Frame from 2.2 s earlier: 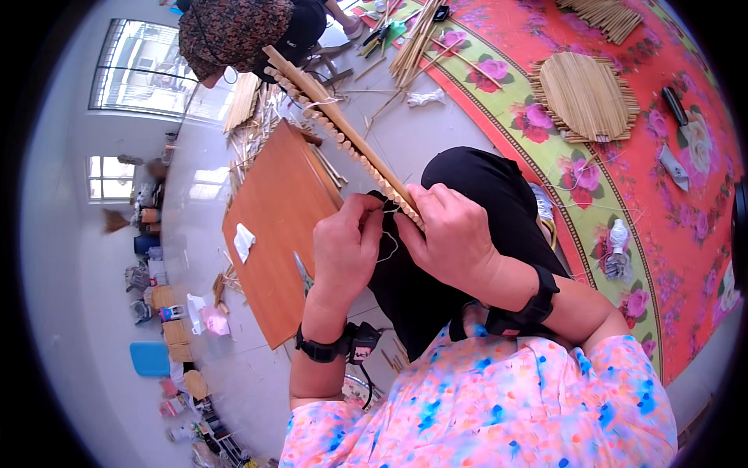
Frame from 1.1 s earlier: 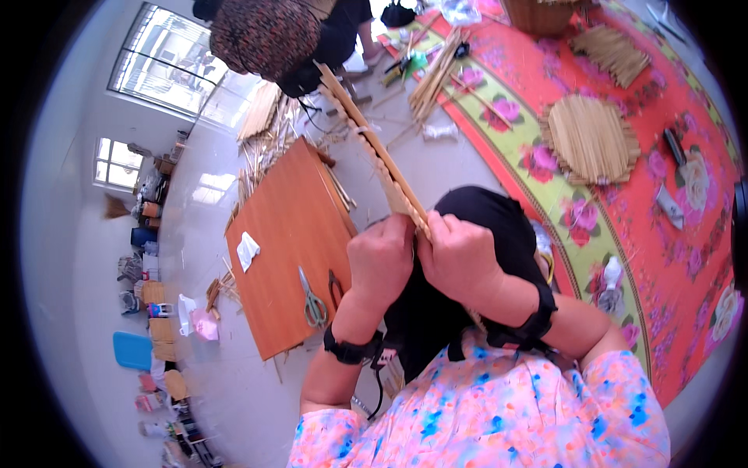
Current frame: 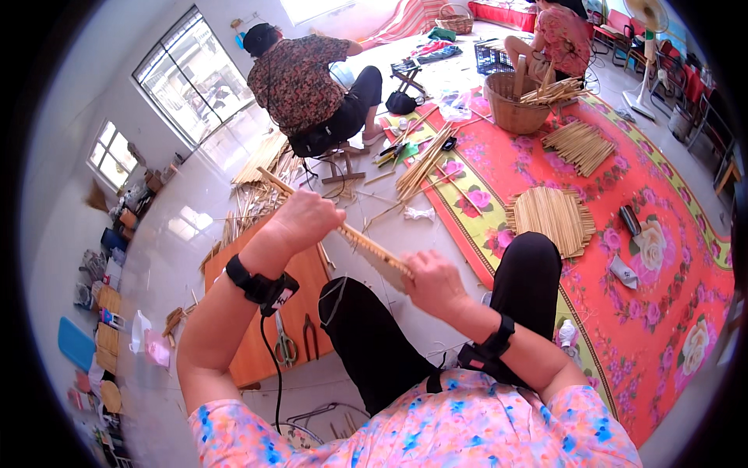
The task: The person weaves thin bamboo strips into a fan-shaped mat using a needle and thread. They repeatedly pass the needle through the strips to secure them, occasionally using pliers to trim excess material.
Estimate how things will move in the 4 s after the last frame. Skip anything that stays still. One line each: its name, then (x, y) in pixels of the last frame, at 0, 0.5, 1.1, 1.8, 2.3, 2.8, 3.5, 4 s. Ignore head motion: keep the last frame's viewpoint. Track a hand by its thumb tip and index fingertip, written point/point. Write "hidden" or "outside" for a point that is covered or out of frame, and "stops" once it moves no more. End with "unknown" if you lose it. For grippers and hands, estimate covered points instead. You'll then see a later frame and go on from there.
woven bamboo mat: (356, 242) (386, 191) (391, 162) (362, 192) (374, 196) (407, 228) (401, 236) (396, 229)
left hand: (329, 219)/(327, 220) (313, 177)/(309, 173) (340, 187)/(330, 183) (327, 234)/(319, 235) (365, 258)/(354, 254) (430, 271)/(414, 268) (454, 314)/(423, 296) (380, 305)/(369, 293)
right hand: (409, 273)/(407, 251) (432, 222)/(430, 195) (425, 237)/(416, 233) (388, 297)/(383, 292) (394, 278)/(390, 266) (420, 271)/(426, 247) (427, 298)/(440, 284) (434, 268)/(448, 248)

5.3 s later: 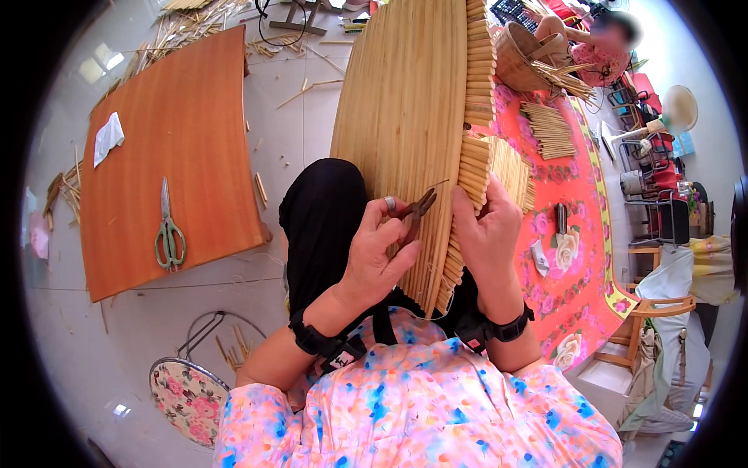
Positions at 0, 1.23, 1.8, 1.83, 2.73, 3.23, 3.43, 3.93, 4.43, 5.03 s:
woven bamboo mat: (418, 135) (396, 124) (394, 126) (398, 127) (413, 126) (415, 126) (414, 126) (404, 123) (429, 145) (418, 132)
dark brown pliers: (414, 213) (410, 214) (373, 214) (377, 211) (422, 201) (424, 199) (424, 198) (421, 203) (332, 189) (422, 192)
needle with white thread: (439, 184) hidden (429, 175) (429, 175) (434, 175) (434, 177) hidden hidden hidden (449, 167)
left hand: (414, 245)/(400, 245) (419, 234)/(405, 199) (374, 236)/(368, 203) (377, 234)/(370, 203) (423, 229)/(422, 209) (427, 226)/(421, 213) (429, 226)/(419, 215) (426, 233)/(420, 223) (350, 212)/(343, 218) (420, 217)/(418, 202)
right hand: (454, 186)/(462, 185) (434, 193)/(448, 189) (440, 182)/(459, 178) (439, 181)/(459, 176) (443, 185)/(461, 178) (441, 186)/(460, 177) (442, 187)/(459, 184) (446, 165)/(457, 187) (470, 151)/(480, 183) (462, 152)/(472, 178)

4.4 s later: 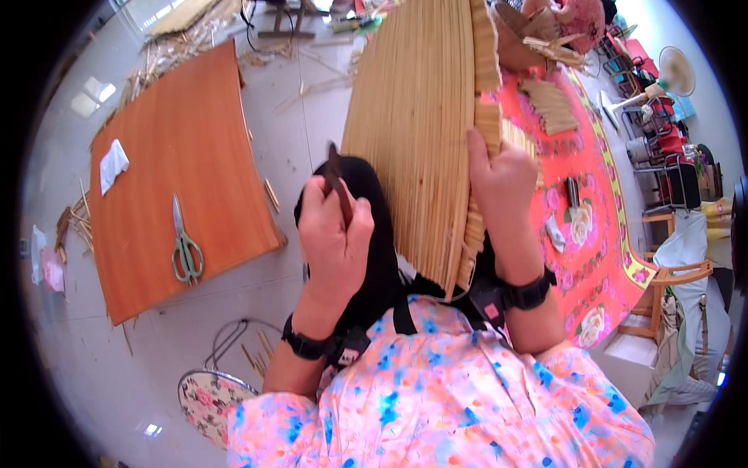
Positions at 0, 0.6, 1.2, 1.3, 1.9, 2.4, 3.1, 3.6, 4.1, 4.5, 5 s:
woven bamboo mat: (427, 129) (413, 118) (409, 115) (405, 115) (383, 107) (406, 115) (398, 113) (409, 106) stops
dark brown pliers: (337, 183) (425, 176) (435, 179) (434, 179) (390, 196) (424, 175) (353, 192) (384, 197) (308, 203) (219, 222) (219, 229)
needle with white thread: hidden (450, 148) (440, 152) (435, 153) (412, 158) (443, 147) (408, 157) (375, 167) (444, 158) (441, 181) (414, 206)
left hand: (358, 204)/(351, 210) (427, 201)/(424, 187) (441, 200)/(437, 192) (440, 201)/(435, 196) (406, 221)/(402, 207) (427, 201)/(423, 187) (384, 207)/(374, 210) (392, 234)/(379, 245) (320, 215)/(307, 217) (232, 230)/(211, 222) (227, 202)/(205, 193)
right hand: (468, 130)/(483, 160) (460, 131)/(474, 156) (451, 132)/(465, 156) (451, 132)/(463, 158) (422, 130)/(447, 154) (451, 130)/(464, 157) (445, 115)/(462, 142) (486, 155)/(497, 151) (468, 171)/(469, 171) (454, 194)/(455, 189) (429, 221)/(433, 214)

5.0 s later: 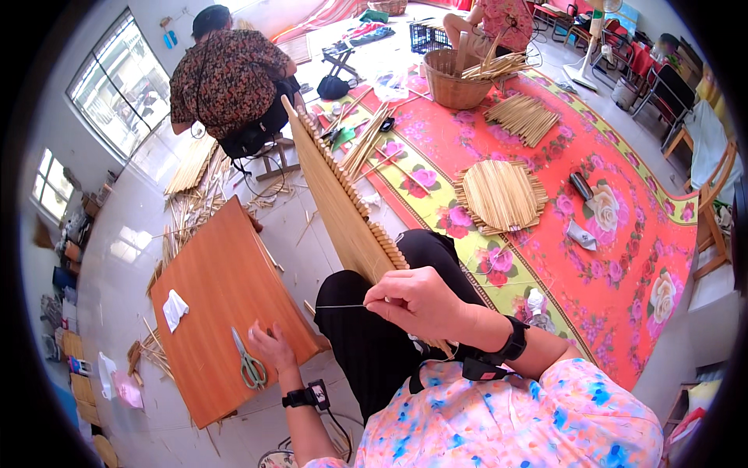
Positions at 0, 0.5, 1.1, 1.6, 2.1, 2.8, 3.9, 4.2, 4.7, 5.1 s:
woven bamboo mat: (351, 216) (351, 216) (351, 216) (351, 233) (321, 240) (326, 238) (341, 237) (337, 235) (337, 243) (341, 235)
needle with white thread: (341, 307) (364, 292) (374, 268) (346, 287) hidden hidden (358, 286) (355, 286) (351, 276) (360, 279)
left hand: (275, 324)/(256, 321) (358, 300)/(362, 280) (377, 269)/(371, 253) (325, 304)/(328, 305) (315, 331)/(305, 312) (258, 357)/(250, 347) (334, 286)/(350, 303) (337, 285)/(357, 295) (344, 289)/(352, 298) (343, 283)/(353, 283)
right hand: (371, 309)/(373, 303) (380, 294)/(378, 289) (412, 257)/(416, 244) (388, 290)/(390, 258) (371, 337)/(360, 292) (377, 328)/(368, 284) (396, 304)/(388, 272) (389, 288)/(384, 258) (379, 282)/(378, 262) (388, 280)/(388, 266)

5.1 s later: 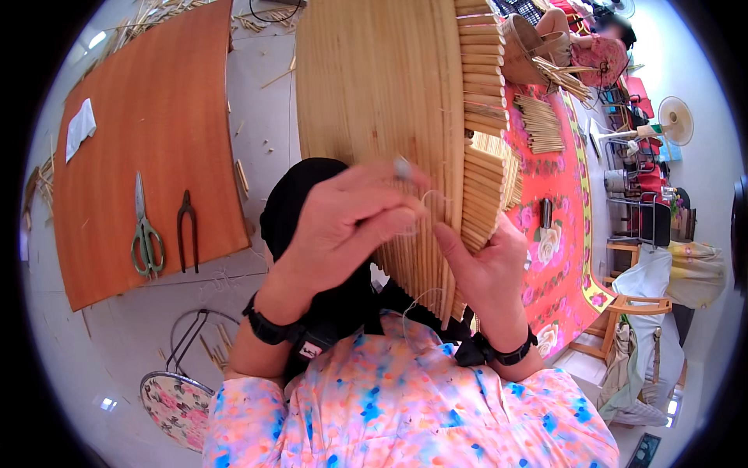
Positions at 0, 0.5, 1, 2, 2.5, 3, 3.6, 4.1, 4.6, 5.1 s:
woven bamboo mat: (403, 123) (429, 168) (427, 167) (427, 167) (427, 169) (428, 169) (424, 180) (351, 219) (373, 197) (386, 184)
needle with white thread: (440, 219) (445, 229) (449, 239) (456, 229) (458, 229) (459, 230) (438, 249) (364, 302) (296, 346) (326, 326)
left hand: (409, 209)/(412, 210) (307, 215)/(322, 180) (424, 248)/(421, 246) (417, 242)/(426, 234) (415, 242)/(424, 233) (416, 245)/(427, 236) (396, 272)/(413, 263) (274, 328)/(277, 318) (281, 332)/(279, 322) (310, 316)/(317, 310)
right hand: (442, 225)/(452, 208) (470, 246)/(472, 226) (468, 247)/(473, 233) (471, 251)/(474, 233) (471, 254)/(473, 236) (471, 254)/(475, 237) (452, 272)/(458, 249) (389, 345)/(382, 285) (404, 347)/(389, 269) (419, 339)/(398, 258)

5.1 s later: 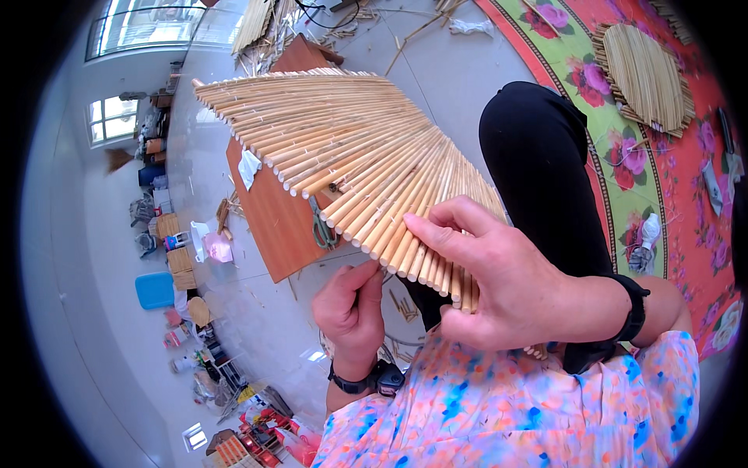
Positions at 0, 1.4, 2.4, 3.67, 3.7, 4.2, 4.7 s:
woven bamboo mat: (374, 161) (375, 150) (378, 134) (385, 130) (385, 129) (394, 110) (396, 108)
needle with white thread: (387, 278) hidden hidden hidden hidden (405, 232) (412, 229)
left hand: (375, 270)/(375, 265) (377, 256)/(377, 252) (380, 244)/(378, 239) (379, 239)/(381, 236) (379, 239)/(381, 235) (386, 224)/(394, 214) (392, 222)/(401, 209)
right hand: (451, 302)/(417, 220) (462, 309)/(418, 204) (463, 298)/(421, 192) (468, 305)/(428, 191) (469, 304)/(429, 190) (473, 287)/(440, 181) (481, 286)/(444, 177)

